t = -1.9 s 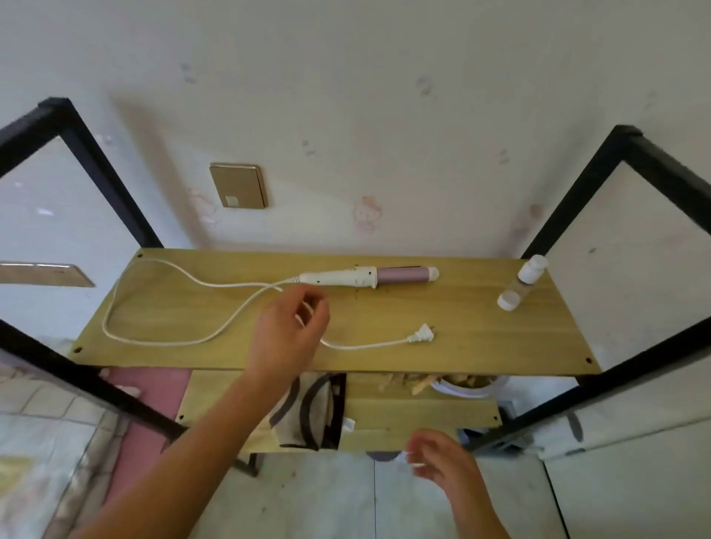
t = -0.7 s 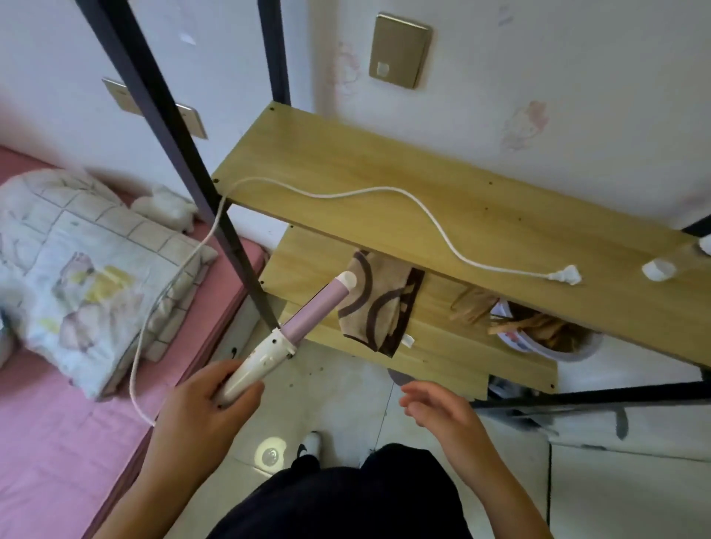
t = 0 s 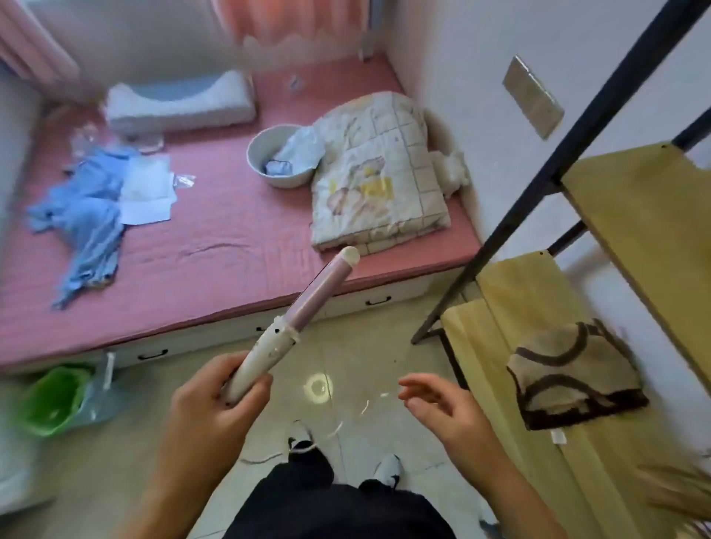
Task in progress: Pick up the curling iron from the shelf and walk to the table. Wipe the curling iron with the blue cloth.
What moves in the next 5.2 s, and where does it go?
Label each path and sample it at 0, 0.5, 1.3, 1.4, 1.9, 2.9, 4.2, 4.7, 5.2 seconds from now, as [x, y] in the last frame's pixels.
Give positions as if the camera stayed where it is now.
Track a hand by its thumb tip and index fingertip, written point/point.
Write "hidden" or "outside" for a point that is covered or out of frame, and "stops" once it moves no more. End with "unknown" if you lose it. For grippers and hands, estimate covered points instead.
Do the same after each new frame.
white and pink curling iron: [286, 330] outside outside outside hidden hidden outside outside outside
left hand: [271, 382]/[268, 363] [2, 483]/outside outside outside outside unknown
right hand: [409, 403]/[399, 386] [146, 415]/[148, 395] outside outside outside outside outside outside outside

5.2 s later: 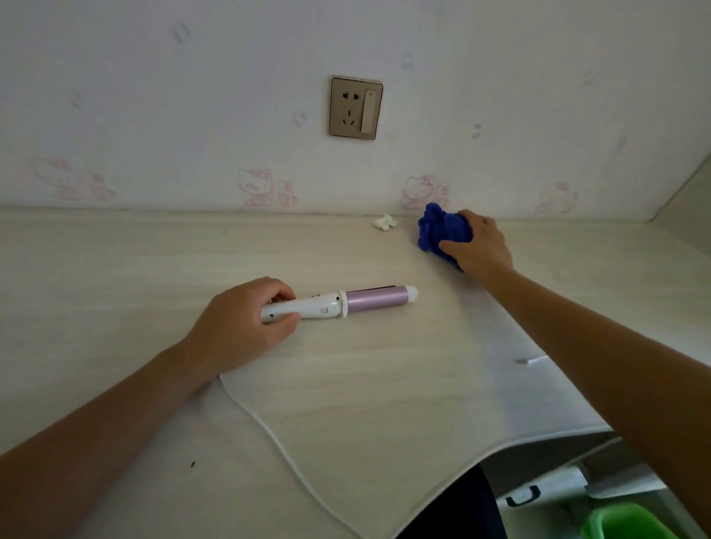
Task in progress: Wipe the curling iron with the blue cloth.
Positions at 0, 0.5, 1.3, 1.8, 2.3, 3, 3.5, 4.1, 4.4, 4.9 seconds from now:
white and pink curling iron: [333, 304] [333, 298] [290, 246] [287, 244] [293, 238] [289, 236] [276, 243] [287, 233] [296, 231] [307, 213]
blue cloth: [444, 235] [445, 235] [300, 256] [282, 261] [296, 266] [290, 286] [284, 289] [306, 266] [303, 271] [326, 255]
left hand: [293, 316]/[292, 302] [305, 310]/[302, 304] [266, 273]/[279, 292] [259, 268]/[271, 280] [277, 264]/[297, 267] [290, 260]/[297, 246] [261, 264]/[287, 266] [272, 258]/[279, 280] [277, 264]/[289, 280] [284, 235]/[302, 261]
right hand: [444, 245]/[452, 223] [442, 235]/[446, 220] [300, 273]/[299, 237] [283, 285]/[280, 238] [286, 261]/[313, 225] [291, 291]/[283, 249] [283, 293]/[276, 267] [307, 259]/[305, 231] [303, 271]/[303, 243] [328, 245]/[330, 224]

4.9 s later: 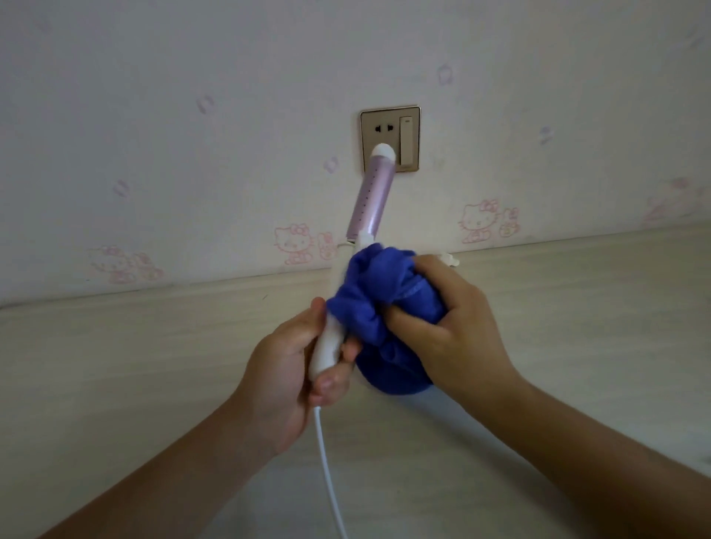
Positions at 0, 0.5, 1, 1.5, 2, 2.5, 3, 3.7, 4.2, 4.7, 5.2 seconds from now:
white and pink curling iron: [351, 267] [350, 276] [338, 274] [368, 274] [356, 287] [352, 308] [323, 319] [348, 327] [334, 317] [320, 318] [336, 320]
blue cloth: [386, 313] [382, 324] [361, 340] [422, 308] [418, 296] [400, 310] [331, 383] [376, 338] [383, 335] [366, 342] [377, 345]
left hand: [324, 300]/[351, 334] [323, 292]/[350, 360] [312, 293]/[355, 362] [345, 300]/[368, 335] [349, 298]/[370, 300] [331, 304]/[361, 353] [308, 298]/[356, 330] [328, 306]/[374, 311] [325, 307]/[346, 295] [311, 305]/[338, 293] [327, 287]/[358, 304]
right hand: [385, 306]/[384, 277] [383, 323]/[375, 290] [364, 342]/[355, 298] [418, 293]/[413, 252] [412, 283]/[412, 248] [397, 301]/[394, 262] [335, 399]/[314, 346] [377, 328]/[367, 291] [383, 327]/[374, 291] [368, 336]/[358, 295] [375, 340]/[367, 298]

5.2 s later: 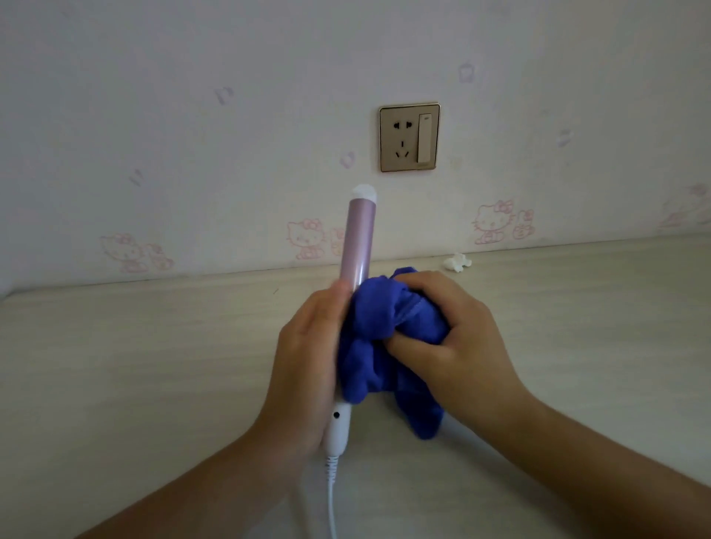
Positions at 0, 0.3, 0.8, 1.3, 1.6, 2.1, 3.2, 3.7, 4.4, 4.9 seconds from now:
white and pink curling iron: [349, 317] [319, 308] [326, 317] [336, 310] [334, 296] [324, 283] [319, 296] [326, 313] [360, 324] [357, 335]
blue cloth: [391, 342] [349, 378] [353, 378] [375, 358] [375, 354] [373, 354] [362, 364] [360, 360] [418, 312] [412, 313]
left hand: [341, 284]/[370, 301] [300, 271]/[351, 304] [316, 291]/[369, 321] [316, 283]/[377, 299] [327, 275]/[381, 297] [305, 264]/[377, 284] [308, 279]/[355, 291] [316, 287]/[380, 297] [364, 282]/[390, 329] [349, 291]/[372, 352]
right hand: [389, 337]/[382, 295] [352, 382]/[336, 337] [353, 382]/[337, 337] [378, 353]/[365, 315] [376, 350]/[362, 308] [374, 346]/[362, 303] [362, 365]/[348, 323] [367, 365]/[352, 325] [417, 298]/[411, 262] [411, 293]/[409, 260]

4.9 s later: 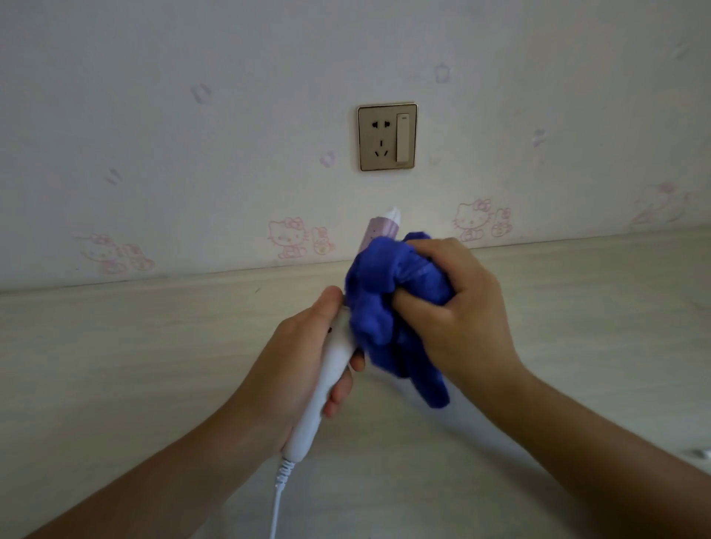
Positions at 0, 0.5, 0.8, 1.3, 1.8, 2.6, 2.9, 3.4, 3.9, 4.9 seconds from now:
white and pink curling iron: [341, 331] [358, 350] [350, 357] [366, 339] [362, 341] [369, 337] [345, 331] [342, 330] [348, 319] [359, 337]
blue cloth: [394, 309] [426, 287] [410, 309] [438, 285] [439, 281] [457, 266] [398, 312] [400, 312] [428, 297] [444, 269]
left hand: [333, 287]/[356, 348] [367, 329]/[373, 347] [362, 337]/[368, 365] [361, 311]/[401, 357] [358, 314]/[398, 351] [349, 304]/[410, 361] [351, 292]/[367, 338] [351, 291]/[356, 349] [384, 318]/[367, 343] [384, 363]/[394, 326]
right hand: [394, 289]/[391, 257] [421, 269]/[419, 249] [408, 289]/[402, 266] [438, 266]/[434, 234] [438, 266]/[434, 236] [455, 251]/[452, 220] [396, 306]/[381, 274] [395, 299]/[384, 265] [426, 273]/[420, 242] [440, 255]/[437, 222]

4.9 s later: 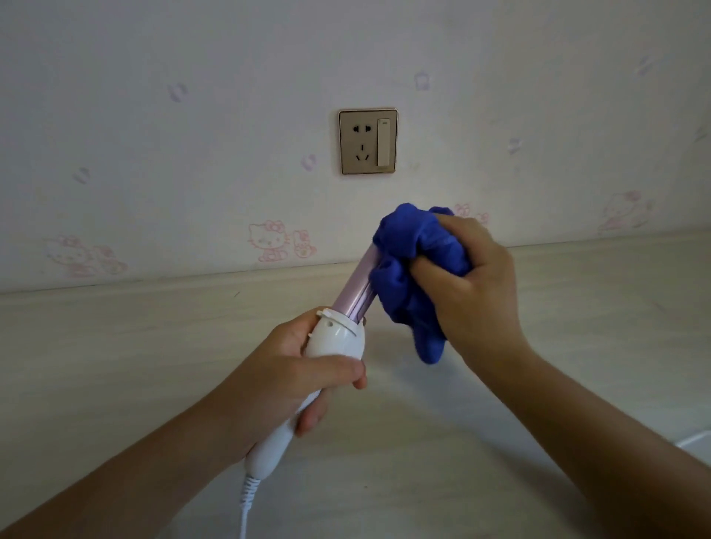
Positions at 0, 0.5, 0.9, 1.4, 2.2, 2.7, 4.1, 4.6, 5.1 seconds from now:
white and pink curling iron: [333, 342] [324, 337] [323, 342] [319, 344] [324, 332] [330, 343] [318, 336] [322, 328] [328, 330]
blue cloth: [418, 273] [395, 288] [414, 273] [409, 278] [413, 283] [410, 289] [381, 311] [410, 292] [419, 286]
left hand: [358, 368]/[369, 331] [326, 302]/[361, 341] [349, 325]/[352, 334] [352, 336]/[352, 334] [341, 315]/[355, 322] [345, 362]/[355, 305] [303, 290]/[343, 365] [310, 299]/[357, 339] [320, 298]/[364, 336]
right hand: [414, 259]/[411, 227] [390, 280]/[383, 249] [414, 256]/[411, 226] [407, 264]/[402, 232] [411, 261]/[407, 233] [406, 262]/[401, 238] [377, 291]/[368, 265] [408, 263]/[405, 240] [419, 255]/[411, 237]

